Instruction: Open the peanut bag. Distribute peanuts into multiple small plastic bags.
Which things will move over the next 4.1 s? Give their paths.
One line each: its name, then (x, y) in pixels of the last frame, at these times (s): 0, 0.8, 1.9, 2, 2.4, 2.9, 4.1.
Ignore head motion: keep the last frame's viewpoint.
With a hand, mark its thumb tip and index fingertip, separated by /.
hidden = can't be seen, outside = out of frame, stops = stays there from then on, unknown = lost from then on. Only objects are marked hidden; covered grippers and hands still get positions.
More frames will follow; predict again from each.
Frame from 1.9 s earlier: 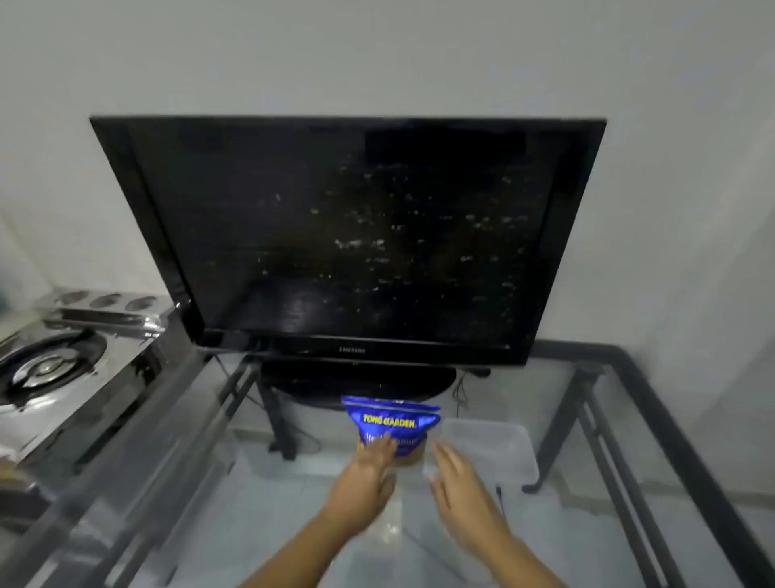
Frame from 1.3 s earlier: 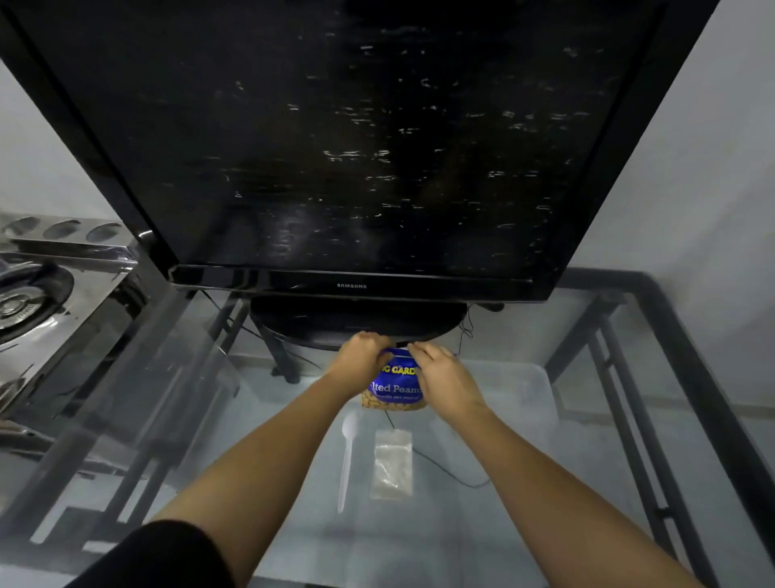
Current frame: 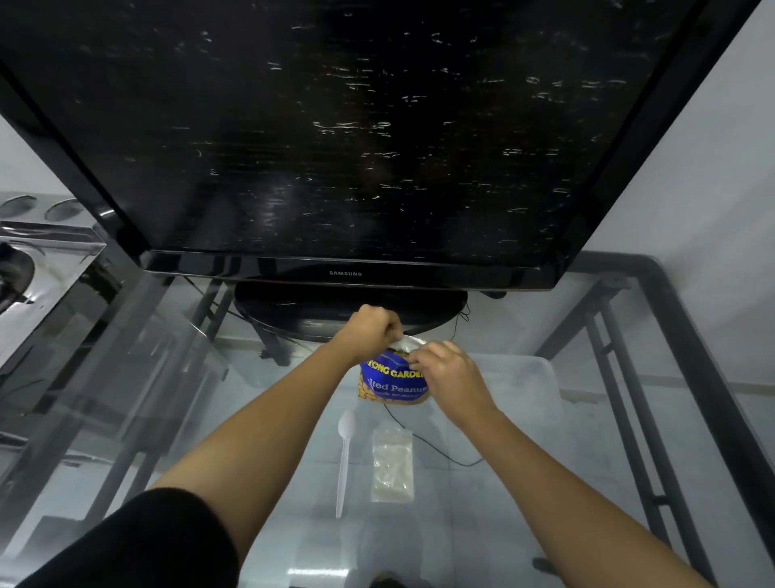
blue peanut bag: (394, 373) (400, 362) stops
white plastic spoon: (344, 457) (344, 457) (325, 395) (326, 366) (369, 326) (376, 329) (376, 329)
left hand: (396, 329)/(397, 333) (381, 354)/(384, 322) (326, 427)/(325, 432) (319, 395)/(322, 393) (357, 306)/(356, 311) (363, 320)/(349, 313) (381, 454)/(381, 449)
right hand: (403, 395)/(414, 367) (422, 362)/(432, 329) (421, 361)/(432, 325) (421, 361)/(431, 325) (421, 361)/(432, 324) (431, 355)/(440, 328) (415, 473)/(434, 437)

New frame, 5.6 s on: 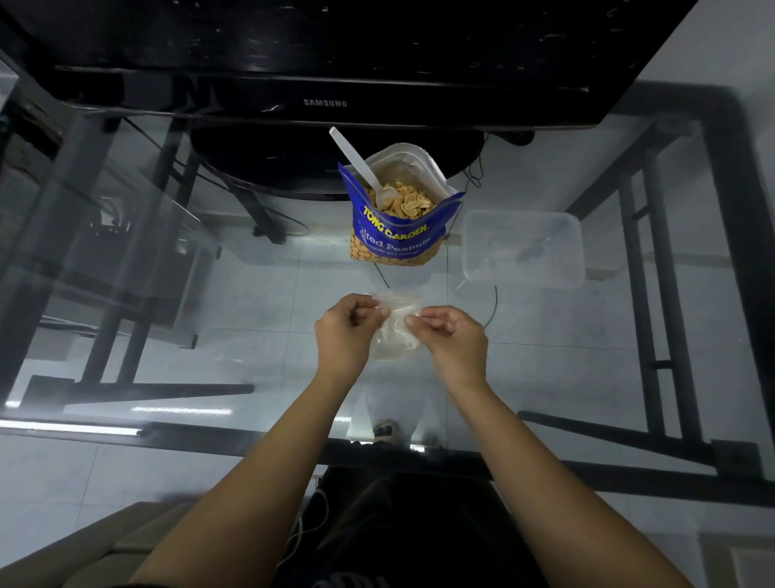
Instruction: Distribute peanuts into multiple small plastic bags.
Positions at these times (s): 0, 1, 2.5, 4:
small clear zip bag: hidden hidden (476, 218) (443, 217)
left hand: (386, 309)/(378, 307) (388, 307)/(380, 292) (436, 210)/(450, 227) (402, 203)/(410, 205)
right hand: (407, 316)/(418, 312) (426, 310)/(424, 304) (507, 233)/(525, 160) (410, 265)/(432, 165)

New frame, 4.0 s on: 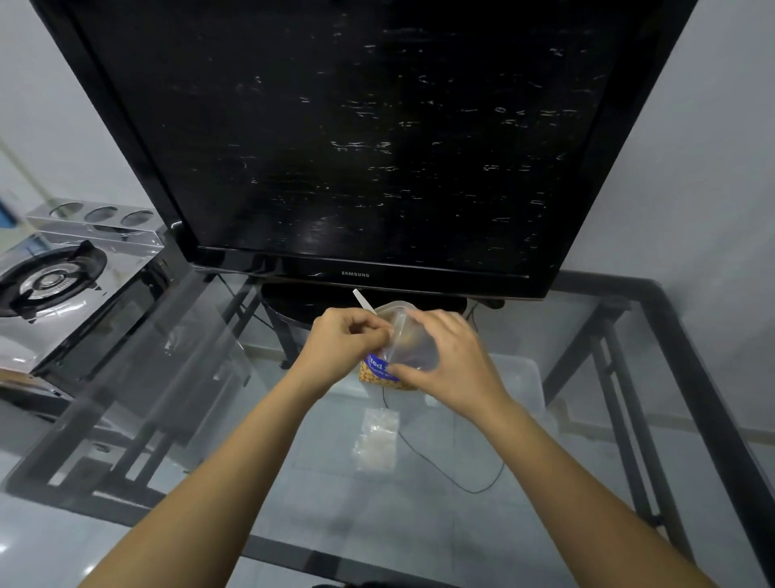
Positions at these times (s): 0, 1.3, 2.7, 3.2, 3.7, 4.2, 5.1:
white plastic spoon: (366, 304) (374, 322) (382, 308) (385, 326) (363, 302) (391, 274) (377, 322)
small clear zip bag: (409, 341) (435, 341) (432, 322) (438, 328) (423, 327) (408, 317) (456, 359)
left hand: (386, 332)/(391, 333) (362, 303)/(366, 312) (373, 286)/(374, 295) (366, 298)/(370, 308) (336, 273)/(341, 280) (387, 237)/(385, 250) (383, 309)/(367, 294)
right hand: (386, 366)/(404, 312) (411, 343)/(427, 325) (410, 314)/(427, 303) (416, 321)/(431, 312) (407, 329)/(424, 308) (387, 311)/(407, 293) (466, 337)/(466, 334)

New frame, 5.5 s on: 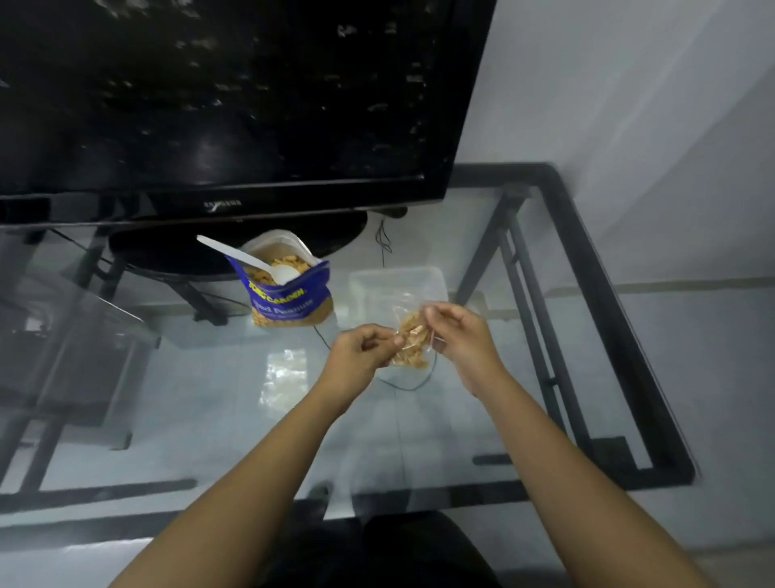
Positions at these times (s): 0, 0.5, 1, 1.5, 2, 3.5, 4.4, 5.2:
small clear zip bag: (412, 337) (432, 382) stops
small clear zip bag: hidden hidden hidden hidden hidden (253, 270) (270, 255) (266, 258)
left hand: (400, 340)/(402, 340) (414, 386)/(416, 397) (312, 366)/(306, 364) (283, 376)/(265, 368) (274, 370)/(274, 369) (219, 259)/(221, 265) (238, 246)/(239, 249) (243, 249)/(247, 251)
right hand: (424, 309)/(419, 306) (446, 357)/(445, 356) (370, 367)/(365, 359) (300, 368)/(303, 355) (295, 365)/(291, 352) (263, 281)/(291, 246) (248, 269)/(273, 209) (235, 290)/(253, 213)

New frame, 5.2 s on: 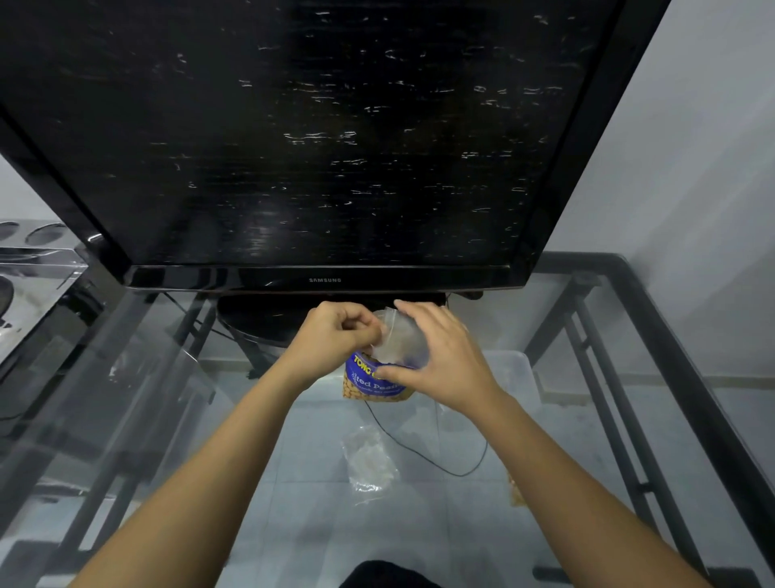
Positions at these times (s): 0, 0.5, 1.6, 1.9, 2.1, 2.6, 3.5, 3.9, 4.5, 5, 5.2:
white plastic spoon: hidden (363, 336) (366, 340) (355, 334) (349, 325) (368, 306) (383, 328) (375, 336) (359, 331) (366, 295) (376, 284)
small clear zip bag: (401, 341) (429, 338) (436, 350) (442, 343) (430, 338) (400, 332) (431, 344) (432, 348) (434, 337) (402, 331) (402, 331)
left hand: (379, 331)/(384, 333) (351, 299)/(342, 293) (344, 314)/(352, 323) (322, 307)/(330, 316) (311, 298)/(316, 304) (342, 268)/(347, 279) (368, 300)/(371, 305) (355, 307)/(362, 317) (320, 303)/(325, 308) (340, 255)/(346, 266) (370, 245)/(372, 254)
right hand: (375, 369)/(393, 300) (404, 353)/(418, 310) (413, 358)/(425, 334) (417, 354)/(435, 326) (407, 349)/(425, 321) (376, 343)/(395, 312) (413, 339)/(428, 318) (414, 344)/(424, 325) (414, 342)/(428, 315) (383, 339)/(398, 308) (380, 334)/(394, 306)

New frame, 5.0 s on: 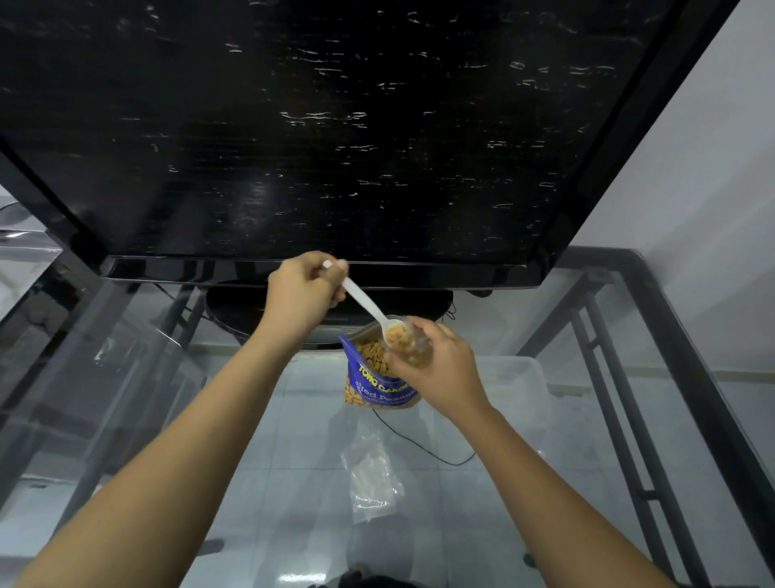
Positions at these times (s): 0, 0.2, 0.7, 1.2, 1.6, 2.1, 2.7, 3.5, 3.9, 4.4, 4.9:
white plastic spoon: (368, 303) (382, 296) (364, 325) (355, 341) stops
stack of small clear plastic bags: (372, 479) (372, 479) (372, 479) (372, 479) (372, 479) (372, 479) (372, 479) (361, 493) (361, 490) (350, 519) (350, 519)
small clear zip bag: (409, 346) (409, 346) (427, 369) (458, 426) (484, 490) (480, 492) (496, 473) (495, 487) stops
small clear zip bag: hidden hidden hidden hidden hidden hidden hidden hidden hidden (405, 493) (414, 439)
left hand: (340, 261)/(347, 273) (377, 254)/(380, 265) (337, 292)/(343, 302) (450, 434)/(446, 420) (477, 497)/(480, 497) (479, 504)/(472, 478) (420, 478)/(412, 455) (357, 465)/(349, 442) (344, 460)/(343, 444) (366, 432)/(376, 438) (396, 418)/(405, 401)
right hand: (388, 354)/(404, 318) (385, 350)/(399, 317) (435, 352)/(435, 344) (473, 411)/(470, 404) (510, 474)/(504, 463) (535, 522)/(528, 486) (482, 498)/(472, 475) (371, 468)/(376, 463) (381, 466)/(366, 465) (403, 451)/(398, 456) (410, 407)/(412, 408)

